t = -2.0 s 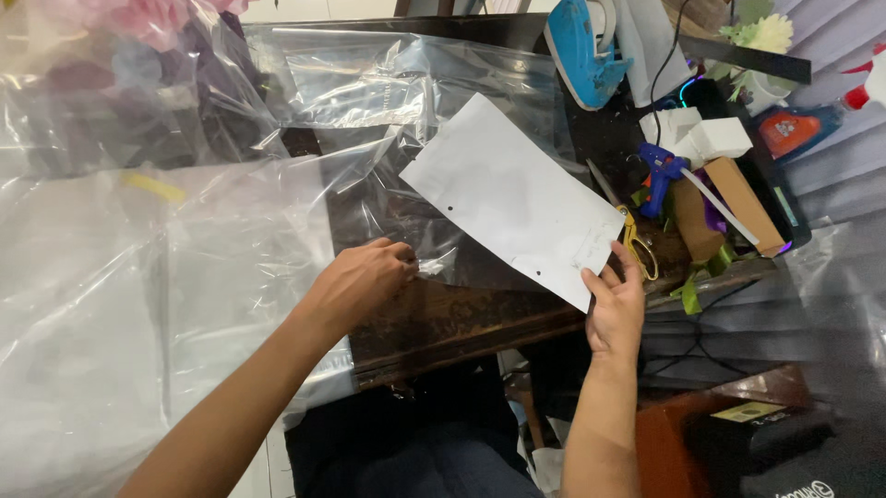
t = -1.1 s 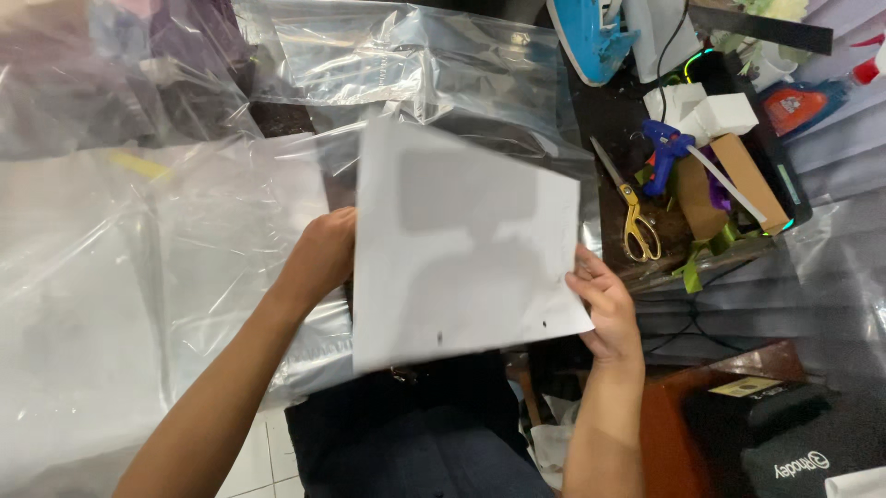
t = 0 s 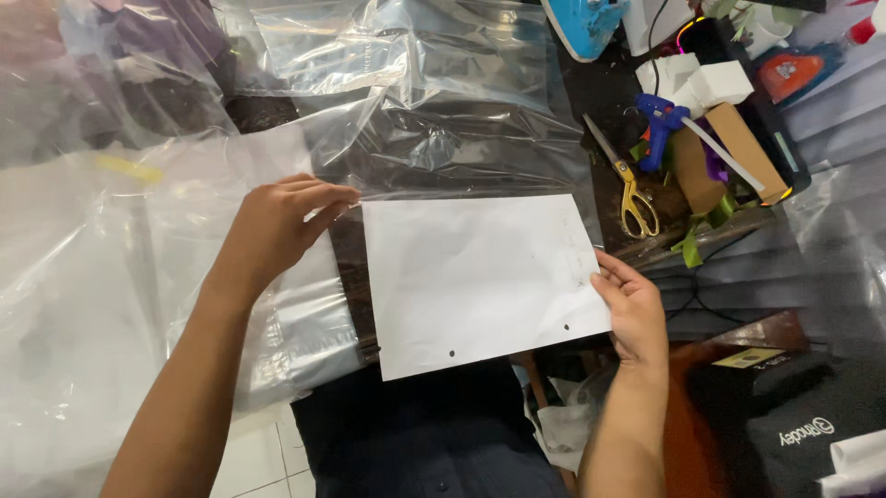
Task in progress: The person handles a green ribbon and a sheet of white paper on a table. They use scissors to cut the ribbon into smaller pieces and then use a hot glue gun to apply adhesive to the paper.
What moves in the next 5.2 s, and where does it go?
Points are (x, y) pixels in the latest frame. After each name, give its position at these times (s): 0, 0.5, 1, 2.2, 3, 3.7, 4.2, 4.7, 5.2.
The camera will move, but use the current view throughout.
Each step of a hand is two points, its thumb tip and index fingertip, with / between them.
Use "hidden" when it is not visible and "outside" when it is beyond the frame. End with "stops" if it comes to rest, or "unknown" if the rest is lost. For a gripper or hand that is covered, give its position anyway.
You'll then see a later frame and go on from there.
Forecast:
white paper sheet with two punched holes: (482, 279) (471, 235) (464, 230) (465, 234) (436, 228) (445, 206) (443, 212) (464, 189) (502, 182)
large clear plastic sheet: (346, 152) (328, 156) (325, 158) (319, 171) (311, 167) (318, 159) (311, 162) (317, 162) (332, 155)
left hand: (341, 209)/(359, 199) (352, 227)/(361, 225) (304, 203)/(316, 190) (283, 209)/(293, 198) (337, 214)/(314, 192) (347, 249)/(346, 218) (350, 253)/(350, 217) (353, 252)/(356, 209) (342, 243)/(329, 156)
right hand: (592, 278)/(595, 253) (575, 265)/(582, 248) (575, 256)/(581, 243) (572, 258)/(577, 247) (551, 234)/(556, 223) (570, 214)/(586, 230) (504, 249)/(503, 254) (520, 237)/(519, 238) (535, 237)/(533, 243)

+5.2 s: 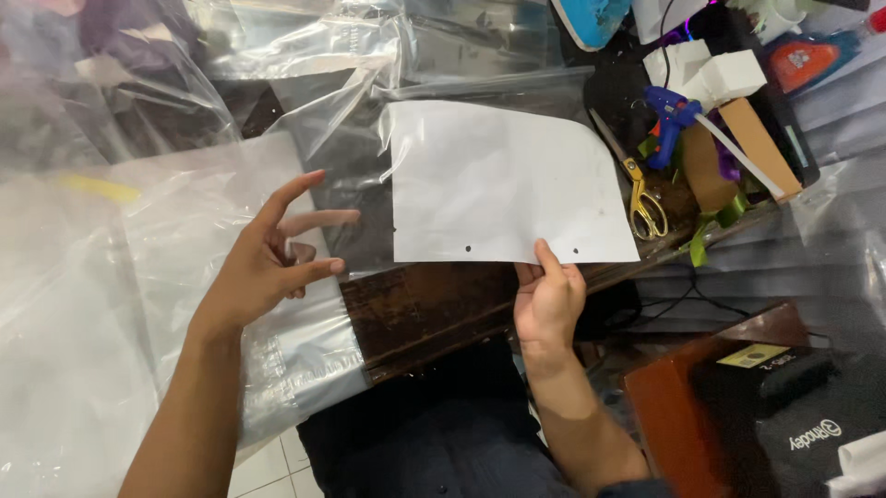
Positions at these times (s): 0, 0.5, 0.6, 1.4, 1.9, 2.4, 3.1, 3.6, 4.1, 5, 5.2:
white paper sheet with two punched holes: (505, 187) (468, 193) (448, 203) (423, 199) (440, 210) (438, 246) (459, 239) (447, 190) (450, 196) stops
large clear plastic sheet: (325, 173) (316, 173) (298, 179) (275, 174) (290, 175) (296, 181) (320, 195) (312, 200) (296, 207) (320, 208) (320, 208)
left hand: (341, 271)/(322, 173) (344, 281)/(344, 206) (341, 268)/(347, 219) (348, 275)/(353, 233) (349, 274)/(352, 223) (340, 299)/(323, 248) (336, 251)/(307, 192) (334, 255)/(300, 183) (206, 269)/(192, 245) (431, 289)/(409, 243) (416, 308)/(402, 256)
right hand: (541, 245)/(539, 250) (500, 255)/(501, 258) (490, 256)/(490, 260) (575, 173)/(612, 164) (570, 180)/(574, 183) (579, 186)/(596, 175) (490, 322)/(486, 290) (477, 264)/(474, 251) (489, 269)/(482, 255) (527, 259)/(526, 246) (557, 203)/(552, 187)

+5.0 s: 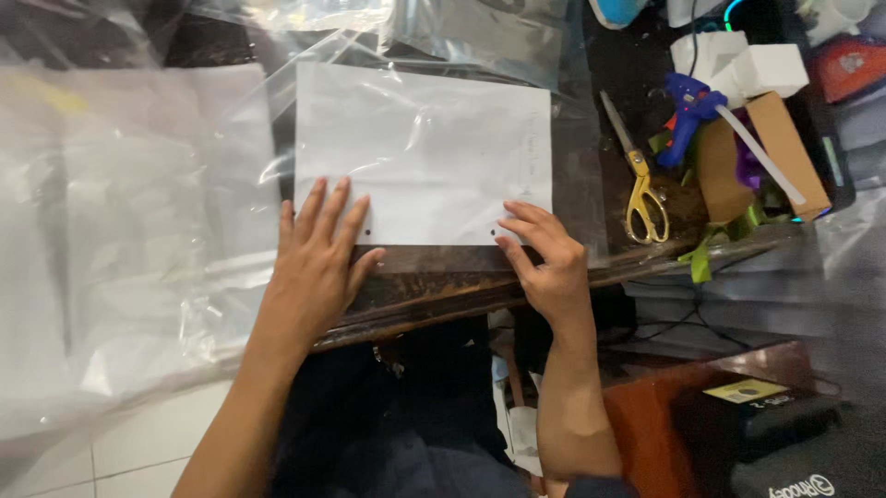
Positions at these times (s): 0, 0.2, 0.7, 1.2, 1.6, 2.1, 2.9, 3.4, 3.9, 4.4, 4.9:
white paper sheet with two punched holes: (424, 159) (424, 159) (428, 162) (423, 168) (426, 178) (423, 199) stops
large clear plastic sheet: (274, 152) (274, 152) (280, 174) (285, 178) (283, 183) (278, 226) (271, 172) (287, 160) stops
left hand: (384, 254)/(367, 200) (362, 271)/(356, 212) (333, 91)/(329, 65) (320, 72)/(320, 67) (320, 82)/(308, 81) (333, 167)/(314, 145) (263, 103)/(242, 100) (317, 237)/(301, 189) (315, 284)/(299, 231) (323, 283)/(309, 245) (291, 284)/(256, 238)
right hand: (495, 236)/(495, 222) (536, 176)/(535, 158) (529, 101)/(525, 89) (540, 95)/(538, 99) (540, 100)/(540, 102) (566, 154)/(566, 130) (500, 204)/(501, 168) (526, 249)/(529, 218) (546, 288)/(552, 262) (552, 283)/(558, 265) (595, 273)/(597, 270)

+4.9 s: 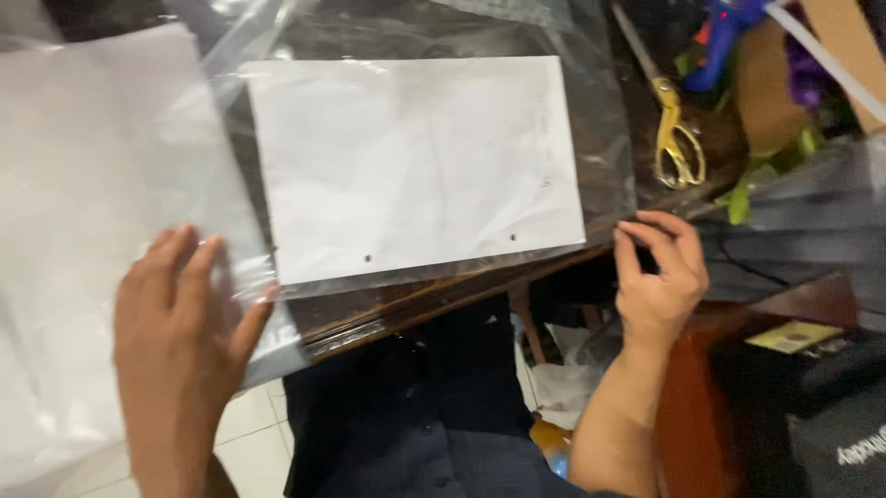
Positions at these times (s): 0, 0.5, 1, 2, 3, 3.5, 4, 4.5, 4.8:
large clear plastic sheet: (233, 145) (228, 139) (228, 139) (231, 127) (223, 137) (240, 125) stops
left hand: (272, 291)/(217, 243) (303, 282)/(295, 257) (294, 272)/(271, 244) (295, 260)/(293, 255) (294, 276)/(300, 263) (353, 248)/(352, 208) (339, 240)/(341, 193) (348, 241)/(342, 196) (346, 237)/(344, 193)
right hand: (623, 228)/(625, 225) (579, 241)/(582, 232) (594, 240)/(609, 253) (579, 236)/(581, 239) (575, 225)/(571, 236) (587, 214)/(581, 212) (569, 214)/(570, 203) (538, 61)/(535, 50) (548, 62)/(544, 63)

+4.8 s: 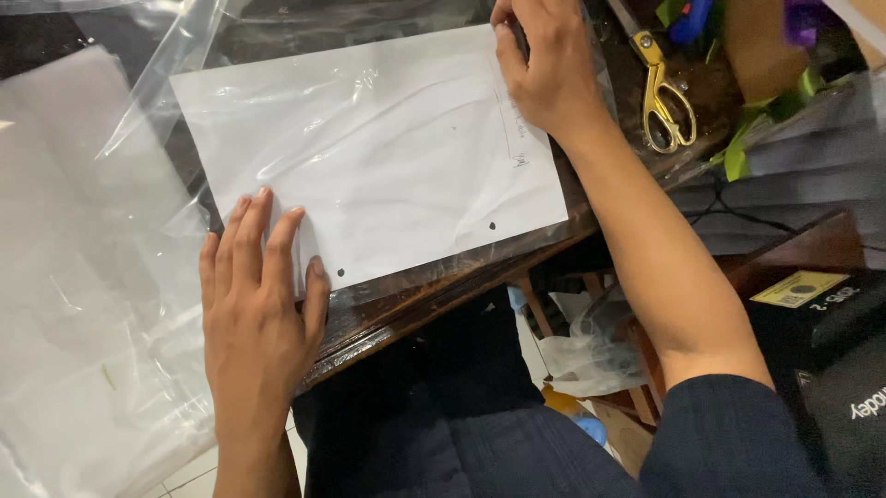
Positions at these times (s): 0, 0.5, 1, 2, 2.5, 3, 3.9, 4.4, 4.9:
green satin ribbon: (764, 118) (764, 118) (764, 118) (764, 118) (782, 97) (407, 278) (504, 284) (518, 262) (495, 272)
green satin ribbon: (671, 11) (671, 11) (671, 11) (671, 11) (671, 11) (671, 11) (671, 11) (671, 11) (716, 1)
left hand: (310, 261)/(299, 214) (309, 259)/(297, 216) (319, 264)/(304, 218) (318, 267)/(290, 215) (490, 290)/(490, 251) (337, 221)/(390, 228) (489, 279)/(497, 300) (498, 228)/(517, 251) (472, 235)/(495, 256)
right hand: (506, 31)/(501, 32) (506, 30)/(503, 35) (512, 26)/(517, 32) (666, 132)/(658, 120) (765, 100)/(771, 101) (485, 334)/(484, 325) (553, 242)/(558, 239) (753, 51)/(768, 41) (759, 55)/(751, 54)

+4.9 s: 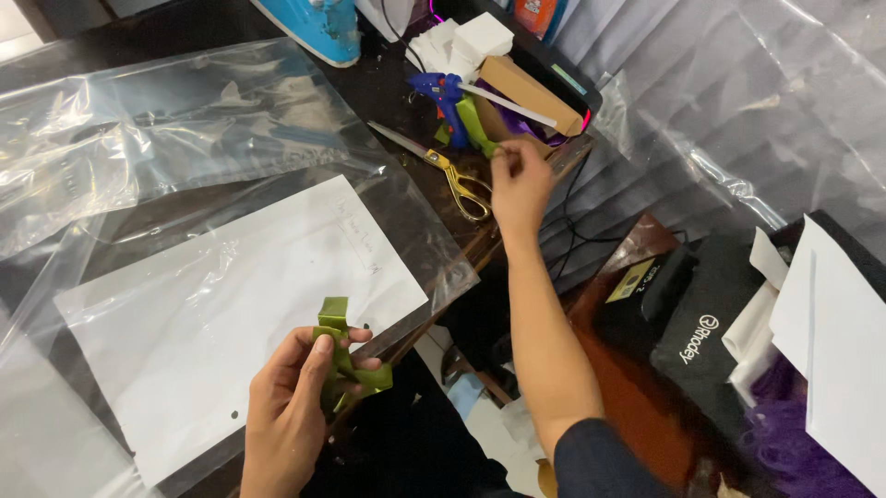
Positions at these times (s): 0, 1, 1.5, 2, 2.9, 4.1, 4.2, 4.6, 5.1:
green satin ribbon: (342, 357) (111, 408) (12, 323) (130, 241) stops
green satin ribbon: (473, 127) (219, 381) (234, 300) (161, 330) (236, 327) (214, 328) stops
gold-handled scissors: (442, 165) (442, 165) (442, 165) (442, 165) (442, 185) (338, 305) stops
left hand: (324, 336)/(352, 346) (95, 437)/(150, 417) (16, 315)/outside (65, 273)/(106, 255) (152, 285)/(177, 286) (185, 306)/(179, 295) (185, 307)/(179, 294) (179, 307)/(186, 296) (179, 306)/(188, 301)
right hand: (499, 153)/(495, 154) (237, 344)/(226, 345) (163, 242)/(170, 250) (138, 331)/(128, 325) (454, 241)/(466, 239) (352, 371)/(398, 344) stops

